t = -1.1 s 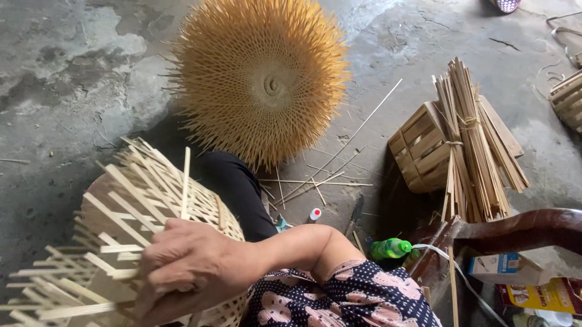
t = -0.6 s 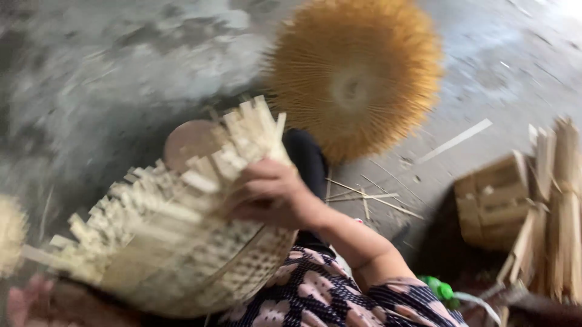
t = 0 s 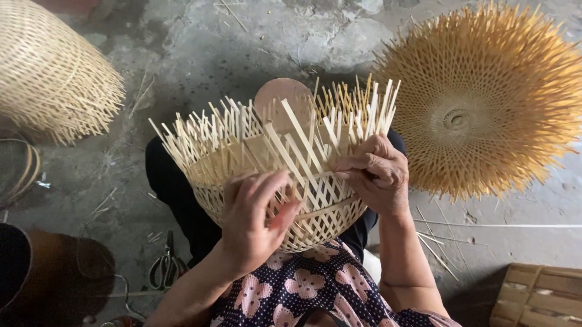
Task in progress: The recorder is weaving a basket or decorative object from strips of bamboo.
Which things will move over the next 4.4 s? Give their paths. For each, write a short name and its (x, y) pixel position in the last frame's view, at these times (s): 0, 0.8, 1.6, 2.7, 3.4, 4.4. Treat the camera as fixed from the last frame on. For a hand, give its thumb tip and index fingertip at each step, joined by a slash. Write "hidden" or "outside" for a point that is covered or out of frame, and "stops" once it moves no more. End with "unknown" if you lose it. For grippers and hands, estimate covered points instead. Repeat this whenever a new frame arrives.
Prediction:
long thin bamboo weaving strip: (329, 174) (322, 176) (315, 173) (309, 168) hidden (327, 170)
left hand: (296, 198)/(276, 177) (272, 198)/(254, 183) (286, 208)/(283, 202) (270, 163)/(257, 155) (266, 171)/(258, 162) (295, 160)/(286, 154)
right hand: (333, 175)/(337, 162) (336, 172)/(342, 163) (333, 169)/(339, 159) (331, 162)/(338, 154) (332, 166)/(334, 156) (332, 168)/(339, 161)

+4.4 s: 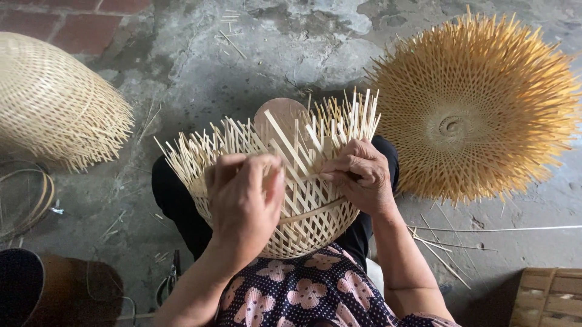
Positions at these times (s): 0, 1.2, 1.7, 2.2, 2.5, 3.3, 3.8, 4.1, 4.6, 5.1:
long thin bamboo weaving strip: (314, 177) (309, 177) (315, 176) (380, 163) (391, 161) (420, 232) (395, 212) (434, 203) (397, 138) (398, 150)
left hand: (283, 170)/(273, 164) (298, 166)/(268, 126) (306, 220)/(284, 178) (301, 195)/(296, 172) (309, 193)/(306, 175) (313, 192)/(303, 187) (315, 190)/(301, 187) (311, 189)/(296, 184) (305, 184)/(298, 182) (301, 187)/(297, 179)
right hand: (319, 176)/(325, 168) (314, 178)/(323, 169) (321, 173)/(331, 167) (355, 183)/(361, 176) (362, 164)/(364, 159) (307, 178)/(309, 153) (314, 178)/(316, 169) (335, 183)/(340, 174) (336, 205)/(337, 199) (335, 170)/(353, 165)

